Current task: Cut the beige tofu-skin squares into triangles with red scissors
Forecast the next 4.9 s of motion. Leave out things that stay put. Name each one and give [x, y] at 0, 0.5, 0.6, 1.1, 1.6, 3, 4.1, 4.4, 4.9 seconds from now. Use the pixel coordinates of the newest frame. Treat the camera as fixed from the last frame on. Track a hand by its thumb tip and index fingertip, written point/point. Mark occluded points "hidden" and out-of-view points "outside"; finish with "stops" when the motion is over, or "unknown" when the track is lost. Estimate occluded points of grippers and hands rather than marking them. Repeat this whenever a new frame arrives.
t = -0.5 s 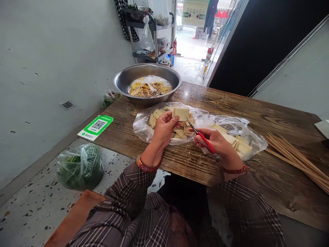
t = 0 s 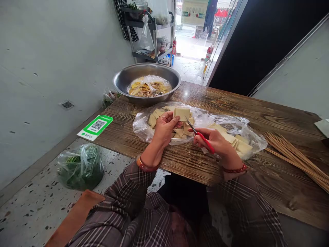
red-handled scissors: [200, 136] [200, 135] [199, 135] [199, 135] [199, 135] [199, 135] [226, 119] [252, 115] [253, 115]
beige tofu-skin square: [182, 115] [182, 115] [182, 115] [184, 117] [185, 118] [188, 124] hidden hidden hidden
left hand: [183, 117]/[178, 115] [183, 117]/[178, 115] [183, 117]/[178, 116] [184, 117]/[181, 120] [185, 118]/[182, 122] [188, 120]/[185, 125] [176, 116]/[175, 110] [203, 128]/[204, 123] [215, 138]/[220, 128]
right hand: [192, 138]/[187, 134] [193, 138]/[188, 135] [193, 139]/[188, 135] [192, 139]/[188, 135] [192, 140]/[189, 137] [191, 139]/[191, 140] [221, 116]/[215, 114] [254, 109]/[238, 109] [254, 107]/[239, 107]

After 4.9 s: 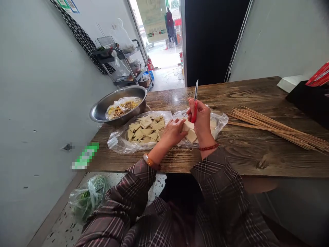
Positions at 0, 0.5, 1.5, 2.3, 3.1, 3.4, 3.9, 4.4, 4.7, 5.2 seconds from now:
red-handled scissors: [195, 104] [192, 106] [167, 133] [167, 134] [167, 133] [167, 130] [166, 134] stops
beige tofu-skin strip: [189, 132] [171, 134] [146, 124] [146, 127] [148, 128] [147, 128] [142, 122] [145, 123] stops
left hand: [185, 133]/[187, 123] [168, 135]/[165, 135] [145, 125]/[145, 125] [146, 127]/[146, 128] [149, 127]/[150, 128] [148, 126]/[148, 126] [141, 125]/[142, 125] [143, 125]/[146, 126] stops
right hand: [189, 99]/[186, 102] [184, 102]/[184, 103] [159, 138]/[161, 134] [159, 139]/[162, 134] [159, 137]/[162, 136] [158, 134]/[162, 130] [159, 139]/[161, 134] stops

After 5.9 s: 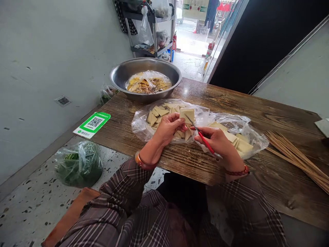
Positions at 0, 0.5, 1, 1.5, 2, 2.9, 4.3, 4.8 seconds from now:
red-handled scissors: [200, 134] [199, 134] [200, 134] [201, 134] [207, 125] [209, 126] [204, 129] [204, 129]
beige tofu-skin strip: [187, 116] [187, 117] [190, 121] [192, 123] [185, 120] hidden hidden hidden
left hand: [187, 120]/[185, 120] [187, 117]/[186, 119] [190, 120]/[189, 123] [193, 123]/[190, 126] [187, 117]/[185, 117] [191, 124]/[191, 120] [187, 114]/[179, 106] [185, 113]/[180, 110]
right hand: [192, 139]/[189, 134] [192, 139]/[190, 133] [193, 139]/[191, 135] [192, 138]/[196, 141] [200, 126]/[197, 123] [201, 126]/[198, 121] [196, 132]/[193, 125] [196, 131]/[193, 125]

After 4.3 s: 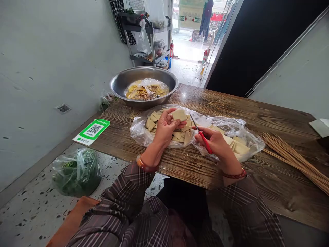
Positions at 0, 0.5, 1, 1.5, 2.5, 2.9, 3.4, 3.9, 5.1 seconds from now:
red-handled scissors: [201, 133] [201, 133] [200, 135] [199, 136] [199, 137] [199, 136] [199, 136] [199, 136] [210, 127]
beige tofu-skin square: [179, 115] [180, 117] [181, 115] [182, 116] [184, 117] [184, 118] [187, 120] [190, 124] [180, 119]
left hand: [183, 119]/[176, 112] [182, 118]/[178, 115] [182, 116]/[177, 116] [184, 117]/[179, 117] [186, 119]/[181, 119] [185, 118]/[181, 120] [187, 120]/[185, 122] [191, 123]/[188, 126] [184, 121]/[181, 117]
right hand: [193, 136]/[191, 129] [193, 135]/[190, 129] [192, 138]/[189, 132] [192, 140]/[188, 134] [192, 140]/[188, 135] [192, 140]/[189, 136] [192, 141]/[189, 134] [192, 140]/[190, 138] [202, 126]/[200, 124]

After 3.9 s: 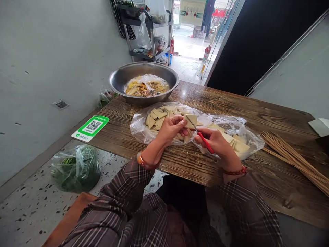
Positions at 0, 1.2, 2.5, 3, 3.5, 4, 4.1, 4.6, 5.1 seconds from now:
red-handled scissors: [199, 134] [211, 125] [246, 115] [262, 117] [256, 117] [247, 117] [244, 118] [204, 134] [202, 135]
beige tofu-skin square: [190, 121] [180, 116] hidden hidden hidden hidden hidden hidden hidden
beige tofu-skin strip: hidden hidden hidden [225, 122] [212, 130] [211, 132] [206, 125] [180, 109] [182, 117]
left hand: [191, 121]/[189, 124] [185, 118]/[181, 115] [217, 133]/[221, 129] [221, 120]/[219, 123] [205, 134]/[206, 127] [209, 134]/[204, 134] [206, 128]/[200, 127] [183, 111]/[177, 109] [188, 119]/[183, 117]
right hand: [192, 138]/[190, 136] [203, 124]/[200, 121] [246, 110]/[233, 105] [261, 110]/[249, 106] [256, 110]/[244, 107] [244, 111]/[235, 108] [239, 113]/[230, 109] [197, 139]/[192, 132] [194, 138]/[190, 133]

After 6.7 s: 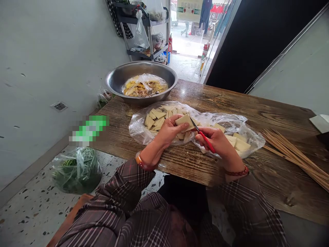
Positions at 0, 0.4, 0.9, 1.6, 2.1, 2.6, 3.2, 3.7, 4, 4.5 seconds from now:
beige tofu-skin strip: [184, 123] [180, 116] [179, 113] [181, 114] [182, 116] [182, 116] [182, 117] [185, 120] stops
left hand: [191, 124]/[187, 122] [183, 116]/[182, 113] [180, 115]/[178, 111] [184, 117]/[180, 113] [186, 119]/[182, 116] [187, 119]/[182, 118] [187, 120]/[183, 122] [190, 124]/[185, 125] [188, 121]/[184, 123] [186, 119]/[183, 124]
right hand: [193, 136]/[194, 139] [197, 130]/[193, 127] [194, 134]/[191, 128] [191, 138]/[187, 133] stops

